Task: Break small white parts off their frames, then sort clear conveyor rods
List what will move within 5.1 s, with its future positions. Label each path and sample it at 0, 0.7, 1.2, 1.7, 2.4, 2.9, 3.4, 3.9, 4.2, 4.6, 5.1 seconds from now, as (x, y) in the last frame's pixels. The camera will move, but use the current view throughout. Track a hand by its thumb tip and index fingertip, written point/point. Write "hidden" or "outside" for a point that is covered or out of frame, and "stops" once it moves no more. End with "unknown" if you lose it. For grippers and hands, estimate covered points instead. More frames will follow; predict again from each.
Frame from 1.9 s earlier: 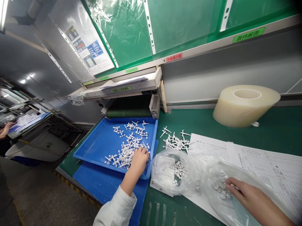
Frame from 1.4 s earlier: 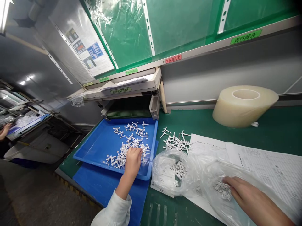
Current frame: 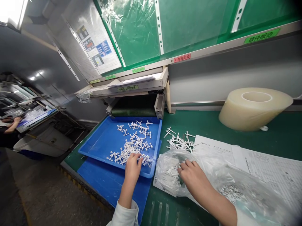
white plastic sprue frame: (145, 159) (190, 200) (191, 201) (187, 195) (185, 193) (187, 196) (186, 193) (185, 203) (177, 198) (178, 191) (196, 206)
small round white part: hidden (198, 188) (201, 194) (198, 188) (213, 217) (213, 218) hidden hidden hidden hidden hidden
small round white part: hidden (204, 219) (202, 223) (197, 215) (195, 209) (197, 211) (197, 204) (197, 200) (198, 202) hidden hidden
small round white part: hidden (179, 211) (178, 208) (176, 201) (176, 204) (178, 209) (179, 205) (185, 215) (183, 214) (188, 188) (205, 199)
small round white part: hidden (178, 183) (181, 183) (178, 180) hidden hidden hidden (174, 205) (165, 196) (185, 209) (206, 224)
left hand: (142, 156)/(143, 157) (189, 198)/(199, 202) (189, 201)/(200, 206) (185, 195)/(193, 201) (179, 192)/(191, 193) (178, 195)/(189, 191) (185, 196)/(195, 198) (176, 195)/(184, 190) (174, 195)/(182, 191) (178, 191)/(180, 195) (197, 204)/(203, 212)
right hand: (185, 170)/(183, 179) (200, 178)/(195, 190) (196, 185)/(209, 203) (194, 188)/(199, 197) (195, 216)/(192, 225) (196, 216)/outside (193, 203)/(201, 221) (195, 203)/(193, 211) (195, 203)/(192, 207) (221, 187)/(221, 197) (211, 196)/(206, 199)

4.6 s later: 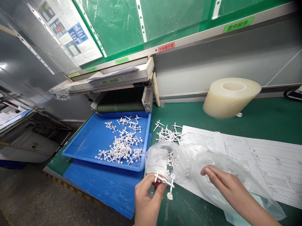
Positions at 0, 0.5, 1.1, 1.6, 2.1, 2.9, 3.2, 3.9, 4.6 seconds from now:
white plastic sprue frame: (164, 180) (180, 191) (180, 193) (175, 186) (180, 190) (167, 128) hidden hidden hidden
small round white part: (173, 176) (188, 184) (189, 187) hidden hidden hidden hidden hidden hidden
small round white part: (170, 196) (188, 206) (187, 209) (185, 193) (185, 185) (201, 174) hidden hidden hidden
small clear bag of white parts: (167, 161) (167, 161) (167, 161) (167, 161) (167, 161) (167, 161) (166, 161) (170, 168) hidden
large clear bag of white parts: (222, 178) (222, 178) (222, 178) (222, 178) (222, 178) (222, 178) (222, 178) (224, 182) (235, 190)
left hand: (164, 181)/(166, 184) (181, 190)/(186, 195) (180, 192)/(185, 198) (172, 187)/(179, 193) (169, 187)/(180, 183) (170, 133)/(171, 131) (157, 150)/(158, 150) (152, 155)/(164, 151) unknown
right hand: (202, 171)/(202, 179) (193, 180)/(189, 183) (187, 190)/(189, 196) (183, 194)/(183, 203) (183, 184)/(187, 200) (199, 171)/(197, 180) (167, 158)/(171, 167) (245, 176)/(245, 166) (259, 190)/(253, 170)

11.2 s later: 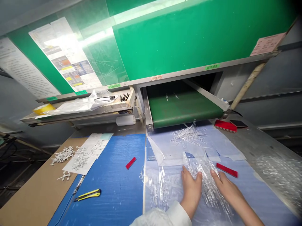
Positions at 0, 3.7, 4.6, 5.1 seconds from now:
large pile of clear rods: (207, 182) hidden hidden (225, 208)
clear plastic film sheet: hidden (129, 136) (115, 179) (121, 172)
left hand: (200, 174)/(184, 165) (119, 128)/(119, 128) (99, 177)/(104, 171) (81, 195)/(88, 188)
right hand: (211, 170)/(212, 177) (127, 129)/(128, 130) (117, 178)/(120, 179) (120, 202)/(120, 206)

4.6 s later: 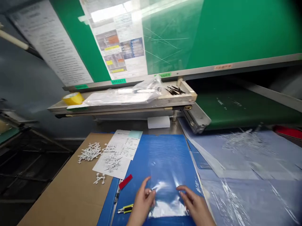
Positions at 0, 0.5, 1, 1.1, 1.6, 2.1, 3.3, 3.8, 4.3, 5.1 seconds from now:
clear plastic film sheet: (167, 188) (168, 179) (158, 168) (156, 166) stops
yellow utility knife: (127, 208) (127, 201) (123, 203) stops
small bunch of clear rods: (231, 204) (231, 204) (231, 204) (238, 219) (241, 219) outside (251, 202) hidden hidden hidden
tangled heap of clear rods: (248, 141) (248, 141) (248, 141) (248, 141) (248, 141) (248, 141) (248, 141) (248, 141) (256, 141) (259, 151)
left hand: (154, 186)/(150, 177) (128, 205)/(131, 196) unknown
right hand: (181, 191)/(177, 190) (189, 225)/outside (239, 207)/(238, 201) (237, 203)/(241, 201) (231, 200)/(235, 205) (255, 200)/(258, 214) (241, 146)/(240, 145) outside unknown

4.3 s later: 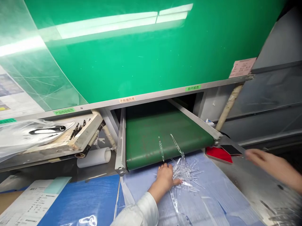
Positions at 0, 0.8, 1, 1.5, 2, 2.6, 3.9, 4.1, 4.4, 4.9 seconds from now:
tangled heap of clear rods: (184, 175) (181, 192) (180, 199) (189, 215) (185, 210) (184, 212) (183, 215) (180, 215) (171, 225) (168, 225)
left hand: (182, 183)/(173, 169) (173, 211)/(171, 193) (170, 218)/(170, 195) outside/(184, 209) (168, 220)/(165, 198) outside (173, 192)/(171, 188) (170, 201)/(168, 196) (152, 220)/(152, 209) outside

